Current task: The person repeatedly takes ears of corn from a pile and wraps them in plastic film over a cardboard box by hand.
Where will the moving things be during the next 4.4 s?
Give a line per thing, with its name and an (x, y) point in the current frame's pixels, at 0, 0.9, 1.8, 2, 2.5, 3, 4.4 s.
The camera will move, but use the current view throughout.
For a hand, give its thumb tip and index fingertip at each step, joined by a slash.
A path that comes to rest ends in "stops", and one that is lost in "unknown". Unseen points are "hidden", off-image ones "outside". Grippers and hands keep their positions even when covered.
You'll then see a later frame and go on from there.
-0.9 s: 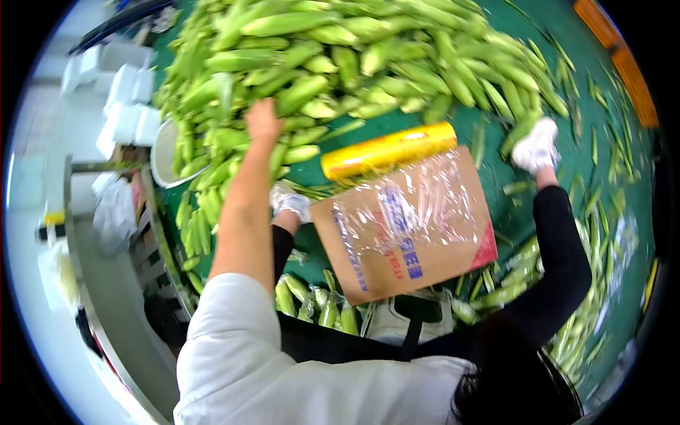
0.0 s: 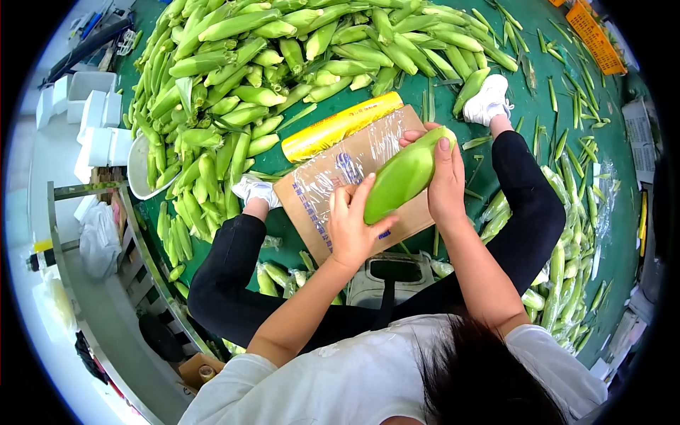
green ear of corn: (408, 175) (360, 169) (346, 199) (343, 169) (356, 224) (482, 252) hidden
left hand: (391, 217)/(367, 178) (342, 192)/(340, 163) (337, 188)/(339, 181) (318, 138)/(325, 116) (375, 164)/(384, 146) (421, 260)/(425, 246) (260, 94)/(275, 100)
right hand: (449, 137)/(425, 125) (418, 179)/(423, 175) (370, 193)/(355, 183) (341, 146)/(342, 136) (357, 237)/(356, 224) (507, 223)/(455, 231) (554, 237)/(558, 227)

